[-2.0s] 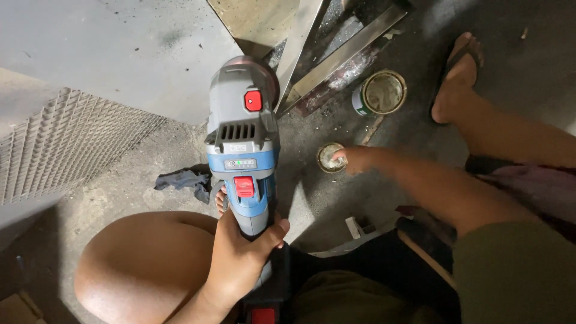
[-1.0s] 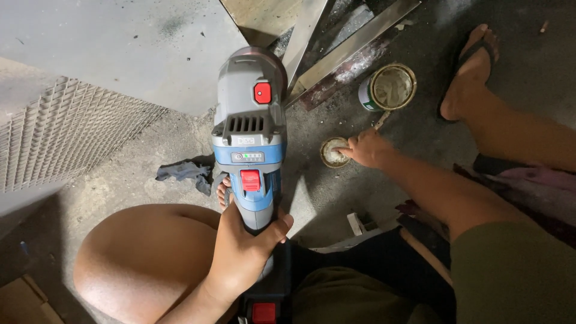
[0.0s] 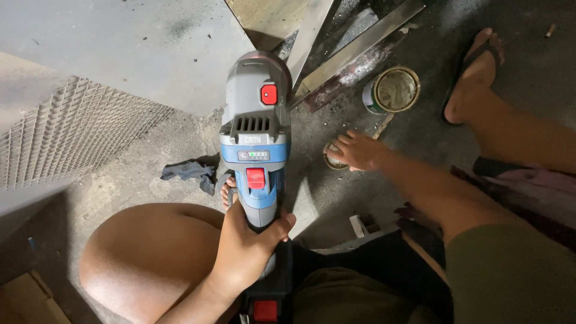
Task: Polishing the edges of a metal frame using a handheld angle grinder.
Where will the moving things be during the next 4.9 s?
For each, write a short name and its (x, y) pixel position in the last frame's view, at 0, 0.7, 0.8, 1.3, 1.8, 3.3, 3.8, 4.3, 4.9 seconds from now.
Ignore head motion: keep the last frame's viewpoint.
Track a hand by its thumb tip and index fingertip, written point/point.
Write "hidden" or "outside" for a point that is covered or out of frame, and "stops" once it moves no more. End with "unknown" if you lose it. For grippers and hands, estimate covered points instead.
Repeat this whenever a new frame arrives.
round tin lid with paste: (337, 155) (364, 121) (385, 93) (398, 88) (394, 88) (350, 125) stops
left hand: (287, 220)/(280, 208) (287, 218)/(282, 212) (287, 220)/(286, 212) (293, 220)/(290, 214) (295, 219)/(295, 204) (285, 220)/(277, 212) stops
right hand: (352, 167)/(328, 147) (382, 140)/(342, 116) (400, 120)/(364, 93) (401, 110)/(383, 60) (397, 112)/(376, 64) outside outside unknown

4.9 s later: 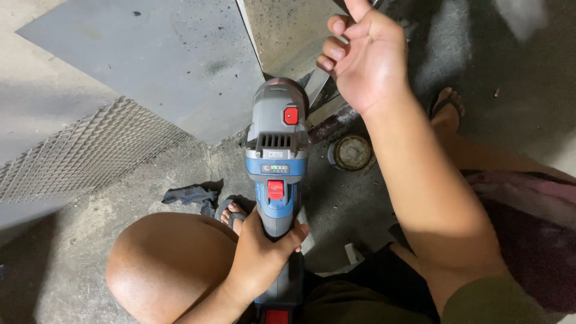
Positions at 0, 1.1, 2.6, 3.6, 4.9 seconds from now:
blue and grey cordless angle grinder: (275, 182) (275, 182) (278, 179) (258, 179) (247, 175)
left hand: (303, 231)/(293, 221) (301, 230)/(291, 222) (302, 227)/(293, 217) (292, 224)/(289, 223) (284, 220)/(281, 210)
right hand: (354, 31)/outside (343, 42)/outside (355, 44)/outside (319, 62)/outside (313, 56)/outside

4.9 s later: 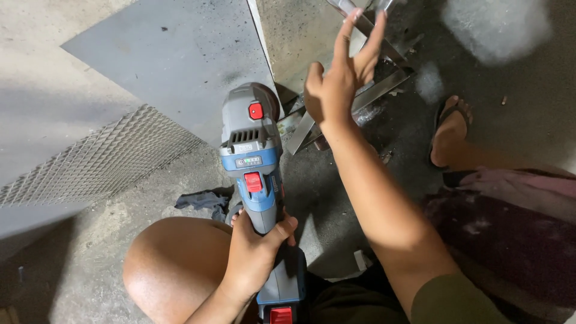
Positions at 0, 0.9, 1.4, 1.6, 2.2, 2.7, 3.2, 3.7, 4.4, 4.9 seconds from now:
right hand: (317, 67)/(351, 13) (303, 61)/(332, 4) (302, 52)/outside (319, 70)/(339, 15) (339, 79)/(371, 33) (330, 83)/(370, 31) (326, 73)/(365, 26) (324, 83)/(367, 34) (332, 90)/(371, 41) (312, 57)/outside

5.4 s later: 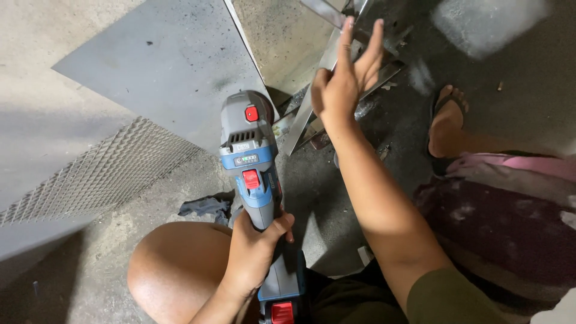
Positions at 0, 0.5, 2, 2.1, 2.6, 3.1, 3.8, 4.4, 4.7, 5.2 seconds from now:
blue and grey cordless angle grinder: (252, 177) (249, 177) (256, 173) (256, 174) (254, 175) (258, 173) (257, 176) (282, 173) (286, 177) (280, 183)
left hand: (286, 219)/(285, 213) (284, 218)/(282, 212) (289, 216)/(288, 210) (289, 217)/(287, 210) (288, 216)/(284, 209) (289, 215)/(285, 209) (287, 217)/(285, 210) (306, 214)/(302, 214) (307, 220)/(304, 216) (303, 225)/(298, 219)
right hand: (333, 72)/(349, 19) (329, 41)/outside (322, 69)/(338, 14) (315, 69)/(330, 15) (337, 65)/(339, 9) (353, 48)/(342, 9) (482, 75)/(462, 58) (510, 232)/(504, 204) (513, 226)/(510, 211) (503, 223)/(529, 210)

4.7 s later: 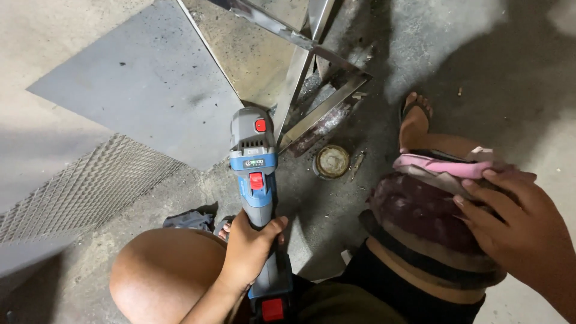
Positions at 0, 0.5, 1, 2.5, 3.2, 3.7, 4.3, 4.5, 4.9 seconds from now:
blue and grey cordless angle grinder: (256, 181) (251, 187) (274, 177) (302, 134) (314, 122) (318, 98) (308, 99) stops
maroon and pink rag: (436, 205) (427, 217) (455, 212) (450, 190) (403, 192) stops
left hand: (279, 221)/(276, 218) (275, 226)/(271, 221) (292, 221)/(285, 212) (305, 188)/(291, 164) (311, 182)/(291, 160) (316, 170)/(295, 141) (310, 163)/(287, 131) (310, 159)/(291, 133) (307, 163)/(289, 136)
right hand: (471, 216)/(467, 201) (461, 213)/(483, 200) (496, 189)/(486, 179) (523, 168)/(538, 163) (466, 142)/(484, 99) (271, 113)/(289, 99) (264, 110)/(276, 102) (262, 113)/(276, 95) (262, 116)/(275, 101)

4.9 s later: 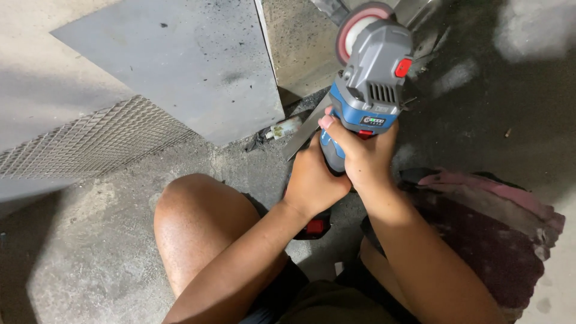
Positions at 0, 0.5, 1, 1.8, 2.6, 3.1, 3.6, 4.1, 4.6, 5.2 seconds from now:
blue and grey cordless angle grinder: (364, 108) (355, 109) (353, 110) (342, 107) (354, 113) (353, 115) (349, 110) (352, 100) (353, 102) (346, 106)
left hand: (349, 170)/(334, 139) (349, 164)/(332, 138) (346, 168)/(331, 145) (344, 159)/(327, 137) (345, 168)/(329, 140) (346, 168)/(329, 144) (344, 164)/(327, 139) (344, 155)/(326, 120) (344, 159)/(327, 127) (343, 159)/(326, 129)
right hand: (322, 115)/(339, 103) (306, 119)/(323, 102) (309, 121)/(325, 104) (301, 120)/(320, 95) (315, 120)/(333, 106) (313, 125)/(331, 105) (305, 118)/(328, 99) (306, 108)/(324, 93) (307, 107)/(325, 94) (304, 116)/(327, 95)

